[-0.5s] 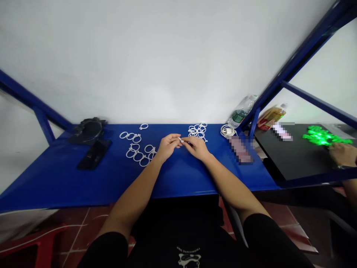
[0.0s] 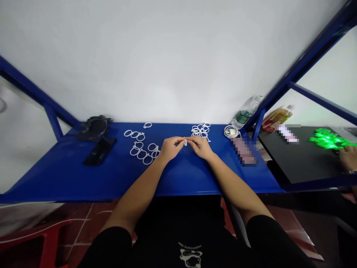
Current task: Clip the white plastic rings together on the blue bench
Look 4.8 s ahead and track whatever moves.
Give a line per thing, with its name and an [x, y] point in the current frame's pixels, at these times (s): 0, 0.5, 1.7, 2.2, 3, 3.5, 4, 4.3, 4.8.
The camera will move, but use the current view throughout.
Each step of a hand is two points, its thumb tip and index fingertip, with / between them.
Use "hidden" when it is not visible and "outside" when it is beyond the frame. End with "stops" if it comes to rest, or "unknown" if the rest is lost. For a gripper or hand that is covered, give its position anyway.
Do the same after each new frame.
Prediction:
white plastic ring: [185, 142] [186, 144] [209, 144] stops
white plastic ring: [152, 147] [152, 147] [181, 145] [182, 145] [185, 141] [192, 141] hidden hidden hidden
white plastic ring: hidden hidden hidden hidden hidden [161, 155] [178, 145] [184, 148] [182, 149]
left hand: [184, 141]/[185, 140] [184, 141]/[186, 142] [181, 141]/[182, 141] [181, 141]/[183, 142] [182, 141]/[183, 139] [163, 153]/[160, 152] [178, 141]/[180, 141] [184, 145]/[185, 145] [182, 144]/[183, 147]
right hand: [188, 141]/[182, 139] [187, 141]/[185, 142] [186, 141]/[182, 140] [186, 143]/[183, 143] [189, 140]/[186, 139] [192, 138]/[189, 136] [184, 143]/[181, 140] [186, 143]/[184, 144] [185, 144]/[185, 145]

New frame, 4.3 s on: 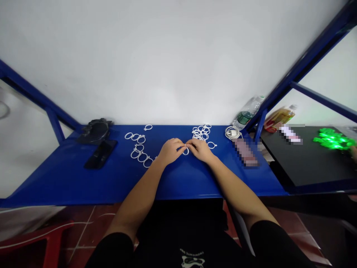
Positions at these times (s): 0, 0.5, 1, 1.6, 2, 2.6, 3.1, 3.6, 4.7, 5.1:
white plastic ring: [186, 150] [184, 151] [195, 142] hidden hidden hidden hidden hidden hidden hidden
white plastic ring: hidden hidden hidden [160, 163] [167, 158] [185, 150] [187, 149] [188, 151] [191, 143] hidden
white plastic ring: [148, 127] [148, 127] [148, 127] [148, 127] [148, 127] [148, 127] [148, 127] [148, 127] [181, 134] [188, 141]
left hand: [185, 147]/[186, 147] [184, 146]/[184, 149] [179, 142]/[181, 136] [162, 157]/[163, 150] [166, 155]/[167, 152] [184, 144]/[184, 143] [184, 143]/[185, 143] [186, 144]/[182, 144] [178, 138]/[180, 136] [187, 140]/[187, 139]
right hand: [187, 144]/[186, 146] [186, 146]/[186, 147] [193, 139]/[193, 140] [189, 146]/[188, 142] [185, 149]/[183, 146] [184, 148]/[183, 148] [186, 145]/[182, 145] [186, 145]/[183, 149] [189, 143]/[187, 138] [189, 142]/[186, 140]

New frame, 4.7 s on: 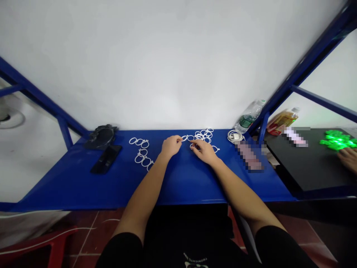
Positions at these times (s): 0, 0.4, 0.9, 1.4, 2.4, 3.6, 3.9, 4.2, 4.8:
white plastic ring: [184, 138] [190, 145] [190, 147] [195, 145] hidden hidden hidden hidden hidden
white plastic ring: [133, 141] [133, 141] [133, 141] [133, 141] [133, 141] [133, 141] [154, 143] [172, 145] [178, 146]
white plastic ring: [145, 144] [145, 144] [145, 144] [145, 144] [168, 156] [192, 148] [192, 147] hidden hidden
left hand: [181, 142]/[183, 140] [190, 144]/[190, 144] [190, 144]/[190, 145] [168, 135]/[166, 134] [173, 143]/[172, 137] [192, 146]/[193, 144] [182, 147]/[182, 141] [173, 145]/[173, 143] [179, 146]/[180, 145]
right hand: [192, 147]/[189, 142] [192, 146]/[188, 144] [193, 144]/[191, 146] [197, 142]/[195, 140] [191, 148]/[189, 147] [194, 144]/[192, 145] [194, 143]/[192, 144] [181, 166]/[178, 160] [187, 152]/[184, 149]

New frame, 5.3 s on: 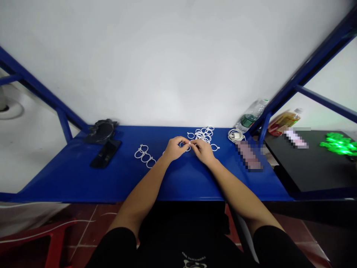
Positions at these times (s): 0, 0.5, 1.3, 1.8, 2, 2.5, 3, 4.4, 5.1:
white plastic ring: [144, 148] [144, 148] [144, 148] hidden hidden hidden [182, 146] [186, 144] hidden
left hand: [188, 143]/[189, 143] [189, 146]/[187, 143] [190, 144]/[190, 141] [163, 136]/[154, 134] [168, 140]/[159, 137] [177, 145]/[178, 138] [185, 146]/[186, 146] [184, 139]/[185, 137] [180, 146]/[182, 146]
right hand: [191, 144]/[189, 143] [190, 147]/[189, 148] [192, 140]/[192, 144] [187, 151]/[183, 148] [187, 151]/[184, 146] [186, 152]/[183, 149] [188, 149]/[185, 147] [184, 154]/[184, 155] [187, 149]/[184, 146]

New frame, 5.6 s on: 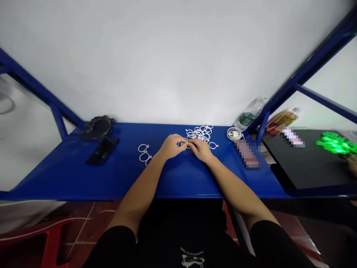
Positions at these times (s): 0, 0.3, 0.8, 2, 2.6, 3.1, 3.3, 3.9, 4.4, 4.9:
white plastic ring: [143, 148] [143, 148] [143, 148] [187, 144] [187, 146] [187, 146] [187, 147] [197, 141] hidden hidden
white plastic ring: [144, 157] [144, 157] [144, 157] [144, 157] [144, 157] [144, 157] [144, 157] [144, 156] [144, 156] [185, 148]
left hand: [186, 144]/[187, 144] [186, 143]/[187, 145] [179, 138]/[178, 132] [186, 140]/[184, 139] [188, 142]/[188, 141] [187, 142]/[188, 143] [187, 142]/[188, 144] [171, 139]/[169, 136] [150, 152]/[148, 147] [187, 145]/[186, 146]
right hand: [188, 144]/[185, 144] [187, 144]/[187, 145] [190, 142]/[191, 140] [188, 144]/[187, 140] [190, 144]/[184, 141] [190, 144]/[186, 143] [190, 144]/[187, 145] [198, 138]/[197, 138] [190, 143]/[191, 144] [188, 145]/[184, 143]

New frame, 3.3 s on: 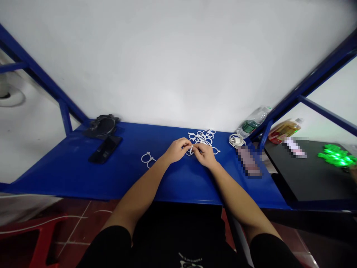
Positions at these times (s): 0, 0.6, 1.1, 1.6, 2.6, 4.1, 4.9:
pile of white plastic rings: [202, 138] [202, 138] [202, 138] [202, 138] [202, 138] [200, 143] [193, 147]
white plastic ring: [191, 150] [201, 145] hidden hidden hidden hidden hidden
white plastic ring: [146, 158] [146, 157] [147, 156] [189, 151] [201, 144] hidden hidden
white plastic ring: [151, 164] [151, 164] [151, 164] [151, 164] [151, 164] [195, 156] [193, 158]
left hand: [190, 145]/[191, 147] [174, 141]/[172, 138] [152, 153]/[150, 148] [191, 148]/[189, 148] [160, 155]/[152, 149] [194, 161]/[189, 140] unknown
right hand: [193, 147]/[190, 148] [201, 141]/[200, 141] [193, 146]/[193, 147] [191, 148]/[187, 146] [201, 139]/[203, 143] [203, 138]/[208, 130] [194, 141]/[193, 134]

